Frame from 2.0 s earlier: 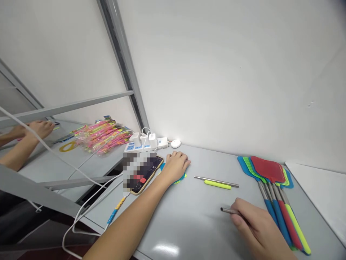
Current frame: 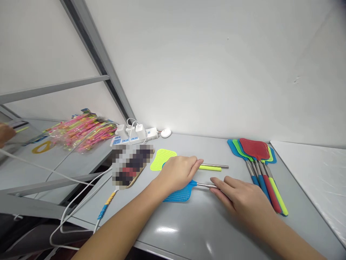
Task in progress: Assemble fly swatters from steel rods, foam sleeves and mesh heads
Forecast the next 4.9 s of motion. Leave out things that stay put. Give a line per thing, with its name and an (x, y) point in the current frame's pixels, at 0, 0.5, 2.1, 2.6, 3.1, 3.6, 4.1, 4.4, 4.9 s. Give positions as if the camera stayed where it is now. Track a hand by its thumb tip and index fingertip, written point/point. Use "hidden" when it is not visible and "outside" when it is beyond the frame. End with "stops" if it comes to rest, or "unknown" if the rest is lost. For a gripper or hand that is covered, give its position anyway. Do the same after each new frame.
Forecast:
blue mesh swatter head: (180, 194) (183, 194) (201, 143) (204, 138) (199, 143) (171, 129) (172, 134) (165, 129) (155, 122)
steel rod with blue sleeve: (211, 186) (211, 190) (229, 166) (237, 189) (236, 194) (220, 172) (223, 170) (222, 169) (221, 164)
left hand: (201, 161)/(192, 170) (205, 165)/(195, 174) (184, 144)/(199, 148) (215, 152)/(222, 160) (217, 163)/(224, 171) (191, 143)/(193, 146) (212, 160)/(217, 162) (203, 152)/(207, 156) (204, 151)/(206, 154)
right hand: (216, 189)/(213, 182) (215, 192)/(217, 194) (234, 172)/(224, 168) (226, 172)/(222, 182) (224, 174)/(220, 188) (223, 176)/(224, 186) (226, 176)/(227, 182) (227, 176)/(225, 180) (231, 175)/(228, 175)

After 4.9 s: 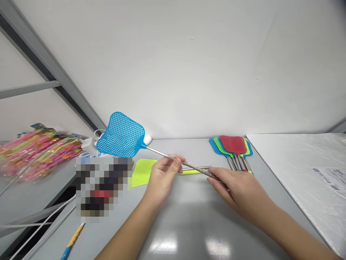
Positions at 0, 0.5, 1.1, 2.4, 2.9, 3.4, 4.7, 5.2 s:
blue mesh swatter head: (121, 136) (118, 171) (77, 153) outside hidden hidden (49, 142) (74, 148)
steel rod with blue sleeve: (201, 170) (187, 185) (205, 179) (174, 154) (176, 162) (171, 160) (178, 160) (187, 157)
left hand: (181, 160)/(185, 163) (204, 179)/(198, 200) (164, 159)/(163, 180) (143, 140)/(136, 161) (162, 149)/(160, 169) (159, 150)/(152, 168) (136, 142)/(144, 160) (92, 148)/(112, 149)
right hand: (212, 181)/(210, 179) (204, 193)/(212, 198) (229, 189)/(243, 196) (240, 161)/(250, 163) (232, 164)/(239, 167) (232, 161)/(242, 166) (224, 167)/(237, 173) (238, 161)/(254, 167)

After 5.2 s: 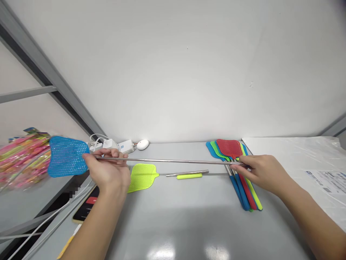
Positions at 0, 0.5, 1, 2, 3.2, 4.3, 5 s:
blue mesh swatter head: (69, 156) (135, 163) (113, 158) (147, 158) (234, 137) (240, 147) (231, 146)
steel rod with blue sleeve: (184, 162) (203, 178) (191, 171) (192, 195) (268, 174) (246, 166) (249, 178)
left hand: (87, 155)/(108, 155) (157, 162)/(176, 166) (126, 156)/(142, 149) (156, 163)/(175, 166) (196, 188)/(202, 194) (188, 176)/(186, 184) (250, 203)/(239, 201)
right hand: (233, 166)/(249, 171) (213, 180)/(228, 186) (216, 180)/(222, 184) (200, 195)/(205, 221) (266, 185)/(261, 170) (234, 181)/(239, 166) (247, 178)/(243, 168)

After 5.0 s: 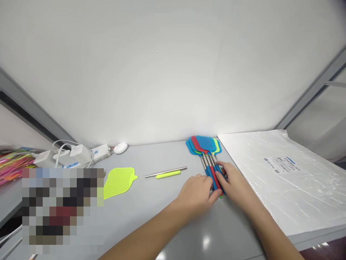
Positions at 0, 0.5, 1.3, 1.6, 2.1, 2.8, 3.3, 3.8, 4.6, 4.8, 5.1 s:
steel rod with blue sleeve: (219, 170) (221, 170) (224, 178) stops
telescopic steel rod: (167, 172) (167, 172) (159, 173) (160, 177) (172, 157) (196, 157) (194, 163) (186, 174) (164, 168) (159, 162) (157, 161)
yellow-green foam sleeve: (168, 175) (168, 175) (164, 177) (164, 186) (162, 187) (161, 178) (162, 178) (169, 189) stops
left hand: (219, 192)/(211, 192) (220, 183)/(215, 174) (164, 187)/(163, 183) (164, 190)/(161, 190) (168, 190)/(166, 188) (151, 179)/(153, 184) (150, 177)/(155, 185) (168, 192)/(167, 199) (173, 166)/(180, 178) (163, 161)/(170, 176) (162, 161)/(169, 176)
right hand: (218, 170)/(216, 162) (219, 169)/(218, 163) (176, 168)/(174, 170) (176, 172)/(179, 174) (188, 163)/(188, 166) (196, 160)/(196, 164) (193, 169)/(193, 169) (178, 189)/(174, 187) (171, 193)/(169, 193) (167, 194)/(166, 200) (168, 190)/(168, 200)

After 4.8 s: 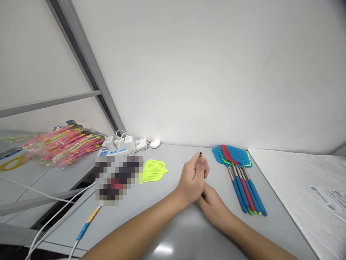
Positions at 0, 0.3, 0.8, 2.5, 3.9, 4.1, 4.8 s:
telescopic steel rod: (201, 157) (195, 157) (200, 164) (191, 166) (185, 163) (190, 158) (186, 174)
yellow-green foam sleeve: (201, 184) (201, 184) hidden hidden (199, 172) (206, 169) (202, 176)
left hand: (204, 157)/(205, 172) (200, 158)/(204, 172) (204, 160)/(204, 173) (193, 165)/(198, 175) (176, 152)/(186, 160) (175, 150)/(178, 162) (170, 164)/(168, 170)
right hand: (195, 189)/(194, 195) (196, 187)/(196, 195) (195, 184)/(188, 180) (193, 184)/(188, 185) (207, 178)/(216, 189) (214, 174)/(217, 187) (210, 172)/(216, 186)

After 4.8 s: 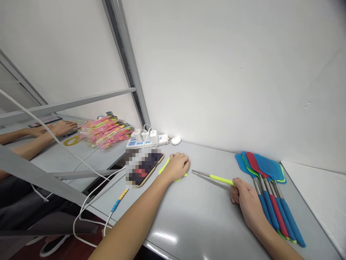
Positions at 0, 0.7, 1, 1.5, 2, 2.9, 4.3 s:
yellow-green mesh swatter head: (172, 168) (173, 171) (173, 171) (170, 170) (172, 169) (186, 172) (201, 161)
telescopic steel rod: (207, 175) (203, 180) (204, 179) (204, 179) (208, 188) (207, 192) (221, 196)
yellow-green foam sleeve: (224, 181) (221, 184) (222, 184) (225, 184) (224, 195) (216, 197) (237, 222)
left hand: (190, 161)/(188, 167) (188, 155)/(185, 165) (189, 155)/(186, 166) (190, 155)/(187, 166) (196, 160)/(191, 171) (179, 148)/(179, 158) (215, 176)/(219, 182)
right hand: (234, 178)/(239, 194) (231, 180)/(237, 198) (231, 180)/(237, 197) (233, 190)/(230, 190) (227, 189)/(226, 206) (213, 197)/(214, 210) (220, 187)/(216, 200)

